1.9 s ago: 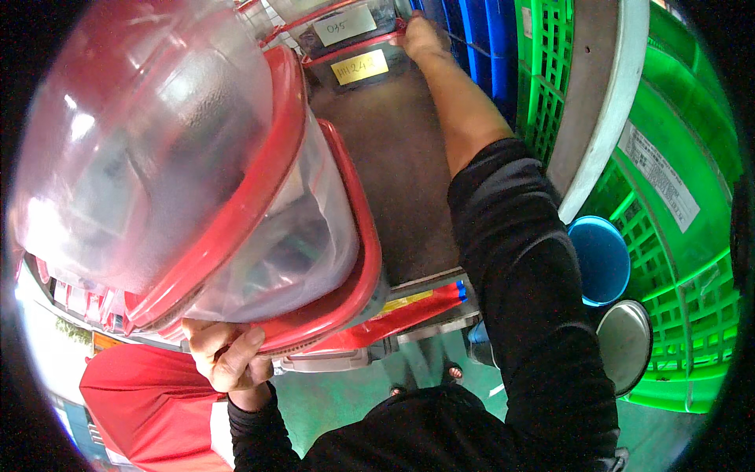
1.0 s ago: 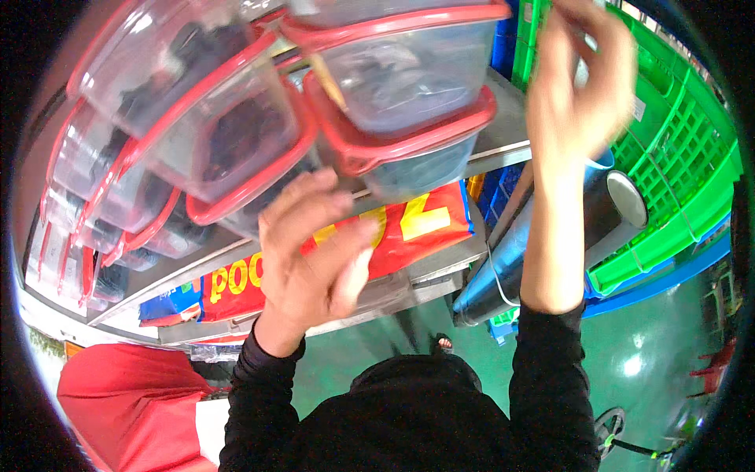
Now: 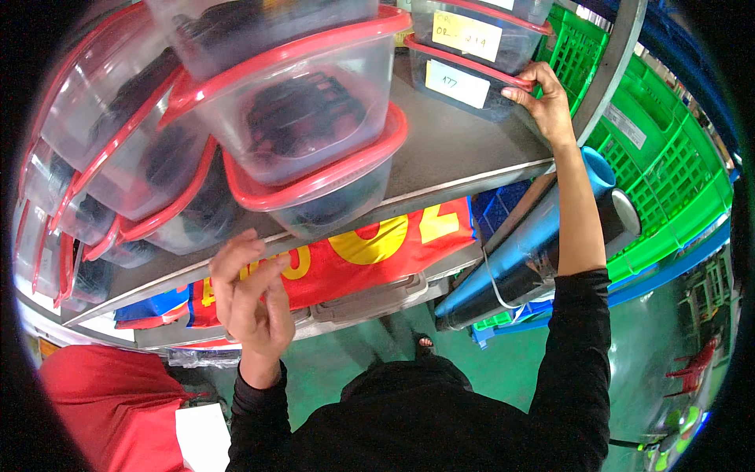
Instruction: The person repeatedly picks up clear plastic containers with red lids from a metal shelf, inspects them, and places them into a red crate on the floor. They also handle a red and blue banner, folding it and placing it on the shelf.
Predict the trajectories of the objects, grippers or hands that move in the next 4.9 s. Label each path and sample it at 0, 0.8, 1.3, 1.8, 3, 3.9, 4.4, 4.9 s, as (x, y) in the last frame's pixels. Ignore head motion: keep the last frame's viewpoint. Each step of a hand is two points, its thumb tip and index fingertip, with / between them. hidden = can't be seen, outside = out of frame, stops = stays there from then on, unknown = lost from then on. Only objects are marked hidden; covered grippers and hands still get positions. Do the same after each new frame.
stack of red-lidded clear containers (177): (478, 44) (448, 29) (444, 23) stops
stack of red-lidded clear containers (110): (295, 118) (295, 118) (313, 109) (504, 74) (536, 59) stops
stack of red-lidded clear containers (140-63, 129, 080): hidden hidden hidden (332, 20) (315, 30) (307, 46) (350, 77) (382, 74)
left hand: (272, 271)/(277, 256) (298, 230)/(195, 186) (340, 223)/(239, 145) (494, 159)/(418, 63) (312, 175)/(310, 153) (277, 174)/(257, 147) (321, 187)/(240, 127) (372, 177)/(258, 96)
right hand: (503, 91)/(517, 80) (480, 60)/(493, 47) (467, 52)/(485, 27) (547, 106)/(571, 80) (380, 54)/(373, 39) (337, 84)/(334, 70) (427, 136)/(419, 115) (445, 156)/(504, 86)

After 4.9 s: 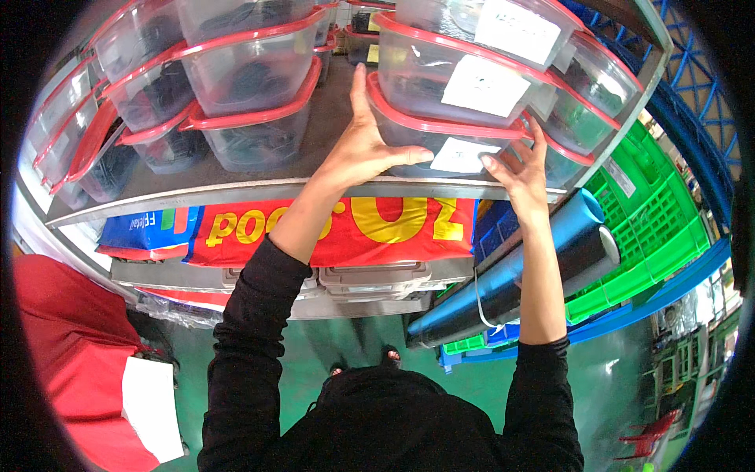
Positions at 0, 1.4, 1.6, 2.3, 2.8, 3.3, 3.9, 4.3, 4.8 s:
stack of red-lidded clear containers (140-63, 129, 080): (466, 85) (284, 136) (292, 132) (387, 98) (438, 69) (406, 40) (396, 29) stops
stack of red-lidded clear containers (089, 196-25, 269): (250, 73) (250, 73) (250, 73) (250, 73) (250, 73) (250, 73) (250, 73) (254, 75) (333, 71)
left hand: (428, 157)/(355, 68) (260, 289)/(192, 239) (262, 290)/(201, 239) (344, 219)/(285, 181) (396, 136)/(327, 80) (281, 195)/(268, 150) (224, 179)/(200, 149) (242, 168)/(217, 129) (269, 144)/(244, 112)
right hand: (481, 160)/(532, 124) (422, 208)/(462, 127) (425, 204)/(460, 124) (457, 170)/(486, 114) (434, 136)/(440, 101) (404, 80)/(405, 52) (400, 70)/(398, 43) (253, 139)/(252, 108) (399, 126)/(411, 112)

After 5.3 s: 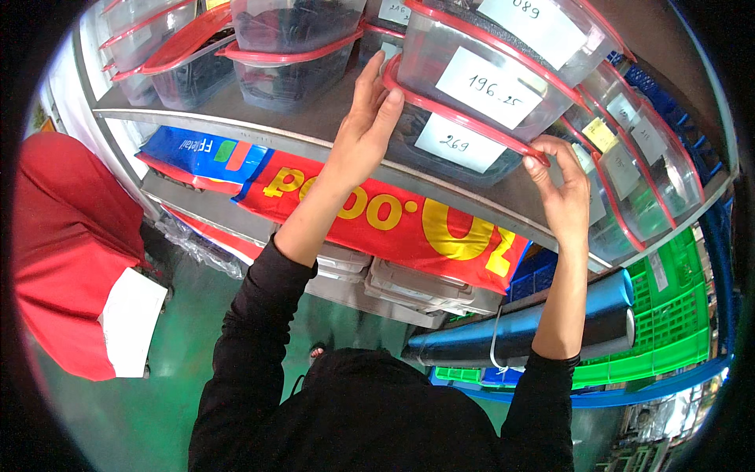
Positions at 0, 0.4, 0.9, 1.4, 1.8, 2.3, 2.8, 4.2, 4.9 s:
stack of red-lidded clear containers (089, 196-25, 269): (486, 85) (487, 87) (487, 87) (509, 104) (542, 129) (570, 154) (597, 163) (604, 142) (604, 142)
stack of red-lidded clear containers (050, 132, 089): (295, 29) (295, 29) (295, 29) (295, 29) (295, 29) (295, 29) (295, 29) (278, 19) (400, 38)
left hand: (400, 93)/(380, 60) (408, 91)/(397, 59) (403, 88)/(397, 62) (432, 77)/(412, 61) (464, 83)/(445, 77) (511, 99)/(519, 106) (542, 116)/(546, 126) (228, 51)/(255, 53) (357, 157)/(348, 100)
right hand: (527, 159)/(537, 150) (527, 158)/(535, 149) (521, 163)/(533, 150) (536, 194)/(549, 169) (555, 217)/(570, 190) (562, 213)/(576, 194) (585, 219)/(593, 201) (296, 75)/(311, 54) (466, 104)/(470, 73)

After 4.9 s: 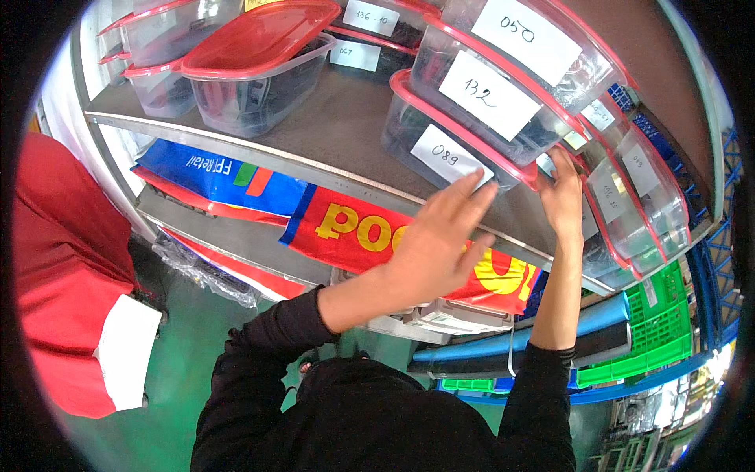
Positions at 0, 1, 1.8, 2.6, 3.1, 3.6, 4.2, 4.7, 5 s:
stack of red-lidded clear containers (050, 132, 089): (490, 97) (488, 100) (552, 164) (594, 186) (593, 174) stops
stack of red-lidded clear containers (044, 246 247, 165): (578, 136) (578, 136) (578, 136) (578, 136) (490, 69) (495, 75) (463, 85) (451, 92) (441, 78)
left hand: (483, 233)/(485, 179) (396, 98)/(400, 96) (477, 105)/(491, 112) (521, 136)/(507, 136) (310, 149)/(331, 135) (265, 154)/(285, 143) (384, 122)/(376, 75) (386, 120)/(374, 68) (375, 126)/(364, 69)
right hand: (539, 172)/(546, 145) (516, 187)/(530, 172) (540, 229)/(558, 218) (563, 241)/(579, 226) (471, 97)/(478, 81) (474, 98)/(480, 92) (457, 145)/(468, 125) (522, 143)/(516, 140) (463, 189)/(488, 152)

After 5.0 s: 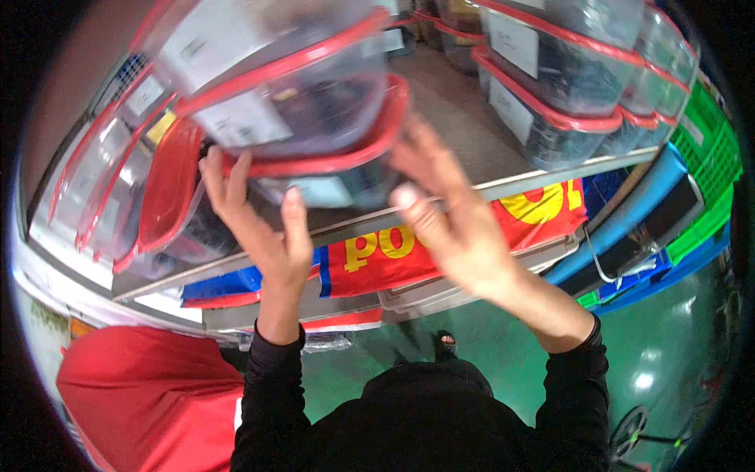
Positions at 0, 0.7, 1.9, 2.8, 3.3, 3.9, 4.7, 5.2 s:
stack of red-lidded clear containers (044, 246 247, 165): (295, 106) (347, 72) (319, 82) (311, 86) (317, 69) (387, 28) (385, 16) (362, 25)
left hand: (292, 186)/(241, 154) (264, 181)/(235, 172) (267, 191)/(201, 164) (286, 191)/(227, 158) (280, 200)/(238, 160) (283, 207)/(248, 167) (290, 205)/(263, 167) (193, 273)/(165, 267)
right hand: (395, 197)/(417, 118) (389, 245)/(400, 137) (366, 212)/(342, 163) (349, 193)/(331, 148) (344, 137)/(334, 115) (415, 84)/(408, 54) (406, 62)/(398, 34) (297, 85)/(283, 65)

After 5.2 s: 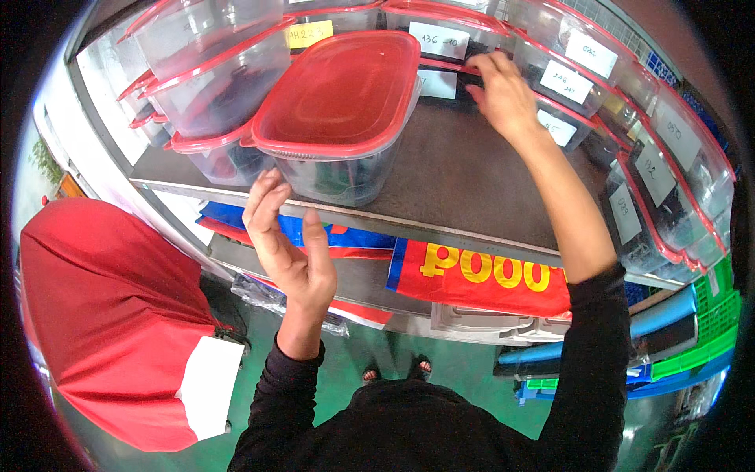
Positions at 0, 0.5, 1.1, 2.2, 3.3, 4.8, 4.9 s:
stack of two red-lidded clear containers (136-10, 067): (446, 57) (441, 60) (474, 85) (563, 161) (599, 172) stops
clear container with loose red lid: (340, 116) (340, 111) (342, 125) (339, 126) (336, 116) (589, 59) (639, 66)
left hand: (307, 212)/(280, 186) (382, 162)/(370, 120) (383, 151)/(368, 126) (378, 149)/(366, 131) (272, 181)/(242, 144) outside outside
right hand: (474, 86)/(474, 62) (471, 77)/(469, 67) (463, 107)/(453, 85) (575, 202)/(571, 169) (302, 175)/(306, 133) unknown

